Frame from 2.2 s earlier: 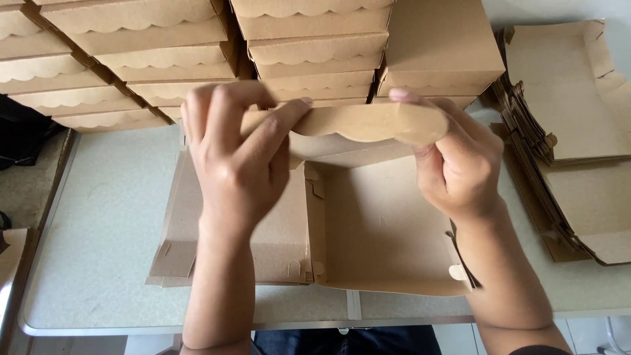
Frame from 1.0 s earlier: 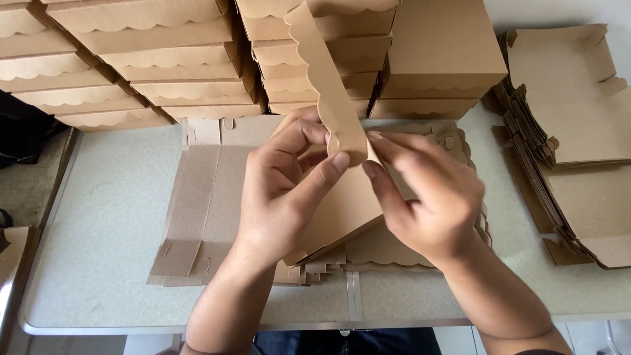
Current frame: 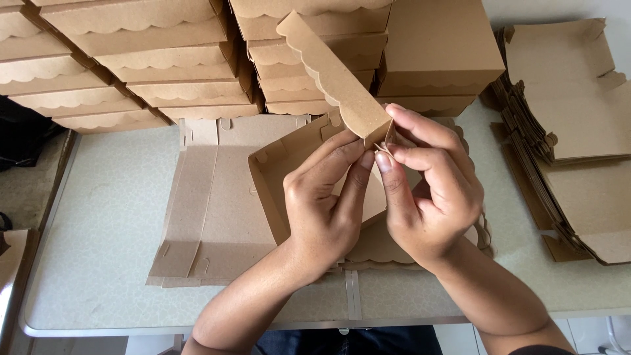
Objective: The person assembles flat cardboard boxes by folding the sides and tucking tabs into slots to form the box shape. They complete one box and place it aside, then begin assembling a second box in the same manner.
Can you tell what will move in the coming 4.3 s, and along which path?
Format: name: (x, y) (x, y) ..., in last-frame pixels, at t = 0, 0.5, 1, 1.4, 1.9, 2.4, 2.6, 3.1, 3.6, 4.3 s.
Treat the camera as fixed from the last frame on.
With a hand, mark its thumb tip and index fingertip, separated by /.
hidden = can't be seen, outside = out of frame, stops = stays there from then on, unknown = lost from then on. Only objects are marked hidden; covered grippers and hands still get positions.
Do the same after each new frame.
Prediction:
left hand: (368, 153)/(376, 148) (365, 155)/(366, 170) (370, 157)/(369, 174) (373, 161)/(377, 170) (368, 155)/(366, 161) (368, 161)/(368, 173) (367, 160)/(370, 171) (358, 158)/(361, 177) (370, 157)/(372, 168) (368, 156)/(374, 164)

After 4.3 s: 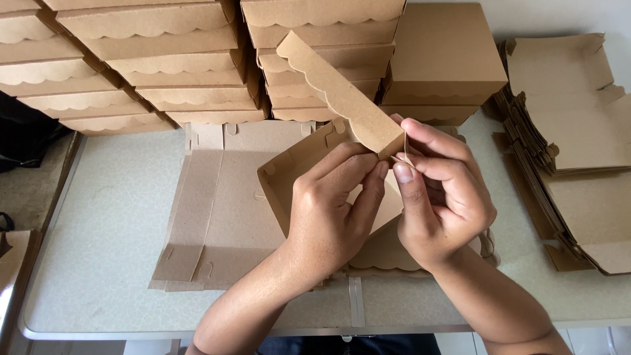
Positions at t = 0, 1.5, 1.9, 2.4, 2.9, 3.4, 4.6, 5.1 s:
brown cardboard box with scalloped lid: (350, 136) (356, 134) (356, 138) (334, 151) (349, 131) (337, 133) (354, 132) (349, 157)
left hand: (380, 164)/(385, 172) (380, 162)/(374, 169) (379, 165)/(378, 174) (375, 181)/(395, 170) (379, 162)/(388, 168) (384, 161)/(383, 165) (368, 149)/(361, 165) (268, 91)/(250, 100)
right hand: (406, 164)/(403, 161) (401, 162)/(399, 160) (399, 167)/(399, 167) (410, 173)/(407, 171) (416, 175)/(398, 158) (396, 164)/(401, 163) (361, 162)/(382, 112) (452, 101)/(458, 80)

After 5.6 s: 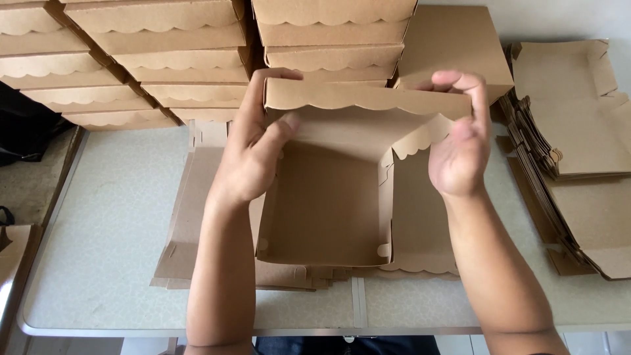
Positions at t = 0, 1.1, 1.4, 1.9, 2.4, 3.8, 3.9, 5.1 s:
brown cardboard box with scalloped lid: (340, 163) (337, 168) (340, 156) (342, 134) (344, 130) (347, 120) stops
left hand: (293, 119)/(301, 85) (260, 105)/(268, 96) (278, 105)/(291, 114) (265, 104)/(282, 82) (258, 110)/(274, 81) (246, 102)/(261, 85) (243, 100)/(260, 86) (254, 100)/(267, 79)
right hand: (461, 122)/(440, 81) (419, 115)/(405, 111) (406, 120)/(392, 110) (410, 101)/(410, 90) (425, 118)/(418, 80) (426, 114)/(427, 75) (428, 114)/(429, 82) (426, 118)/(425, 86)

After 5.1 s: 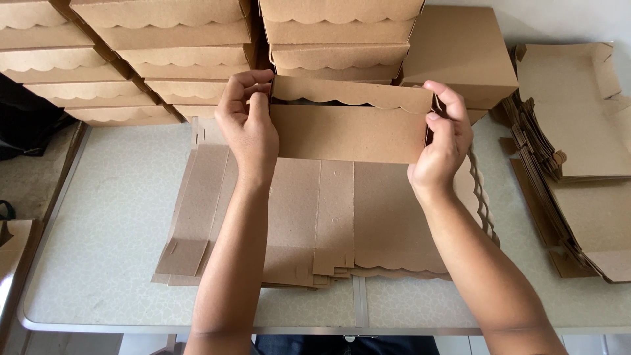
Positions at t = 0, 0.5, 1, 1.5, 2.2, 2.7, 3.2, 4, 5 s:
brown cardboard box with scalloped lid: (350, 120) (348, 118) (381, 112) (375, 114) (356, 111) (351, 112) (349, 112) (306, 118) (299, 113)
left hand: (258, 98)/(272, 77) (261, 97)/(271, 76) (315, 112)/(310, 58) (316, 110)/(308, 67) (284, 100)/(281, 57) (279, 102)/(277, 52) (274, 94)/(274, 53) (362, 165)/(366, 102) (352, 153)/(362, 102)
right hand: (431, 118)/(430, 86) (421, 119)/(425, 80) (452, 96)/(451, 61) (446, 94)/(441, 60) (435, 100)/(429, 65) (428, 105)/(422, 70) (417, 107)/(423, 68) (374, 150)/(373, 99) (377, 140)/(372, 109)

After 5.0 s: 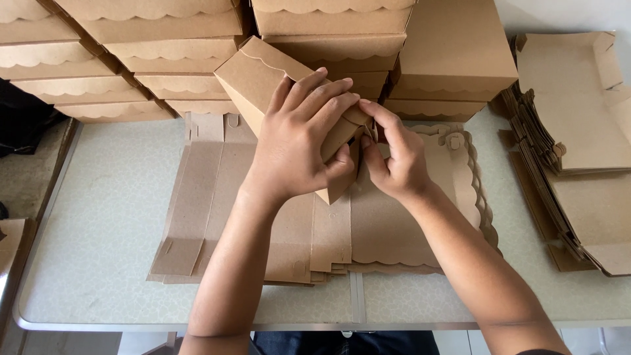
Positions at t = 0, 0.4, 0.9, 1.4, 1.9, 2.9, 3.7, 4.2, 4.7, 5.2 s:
brown cardboard box with scalloped lid: (291, 108) (291, 108) (293, 109) (290, 107) (329, 119) (327, 112) (388, 128) (448, 114) (459, 82) (446, 106)
left hand: (346, 149)/(355, 96) (356, 149)/(360, 101) (355, 147)/(362, 104) (348, 146)/(360, 111) (303, 104)/(306, 67) (210, 71)/(252, 70) (329, 168)/(331, 124) (388, 167)/(248, 89) (391, 174)/(335, 91) (369, 138)/(325, 80)
right hand: (372, 135)/(366, 103) (358, 144)/(373, 107) (367, 146)/(371, 144) (342, 170)/(385, 125) (358, 162)/(429, 109) (372, 159)/(436, 78) (491, 93)/(463, 90) (574, 83)/(556, 55) (527, 109)/(531, 82) (545, 107)/(534, 61)

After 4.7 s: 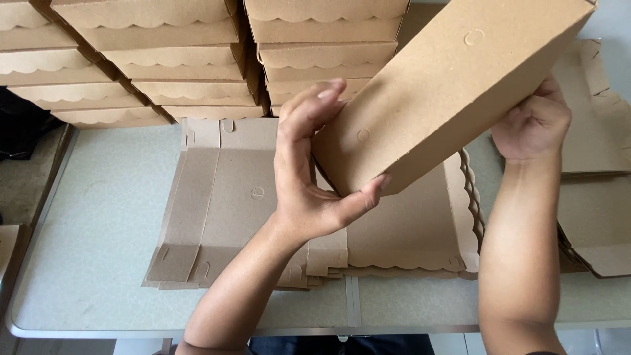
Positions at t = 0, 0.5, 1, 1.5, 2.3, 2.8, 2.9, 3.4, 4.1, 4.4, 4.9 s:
brown cardboard box with scalloped lid: (449, 89) (438, 111) (531, 58) (471, 53) (467, 41) stops
flat scalloped cardboard box blank: (323, 242) (323, 242) (323, 242) (323, 242) (323, 242) (323, 242) (323, 242) (325, 198) (324, 197) (326, 193) (322, 191)
left hand: (384, 177)/(329, 98) (362, 142)/(319, 87) (379, 139)/(343, 83) (380, 140)/(359, 101) (390, 159)/(374, 130) (364, 158)/(344, 125) (341, 147)/(324, 123) (320, 154)/(319, 128) (345, 154)/(348, 139) (353, 142)/(349, 138) (318, 118)/(318, 123)
right hand: (516, 114)/(519, 88) (532, 112)/(521, 69) (607, 69)/(586, 53) (514, 66)/(551, 64) (476, 84)/(495, 45) (450, 85)/(463, 59) (423, 98)/(421, 90) (364, 161)/(366, 140) (369, 140)/(370, 138) (366, 136)/(367, 139) (457, 118)/(501, 74)

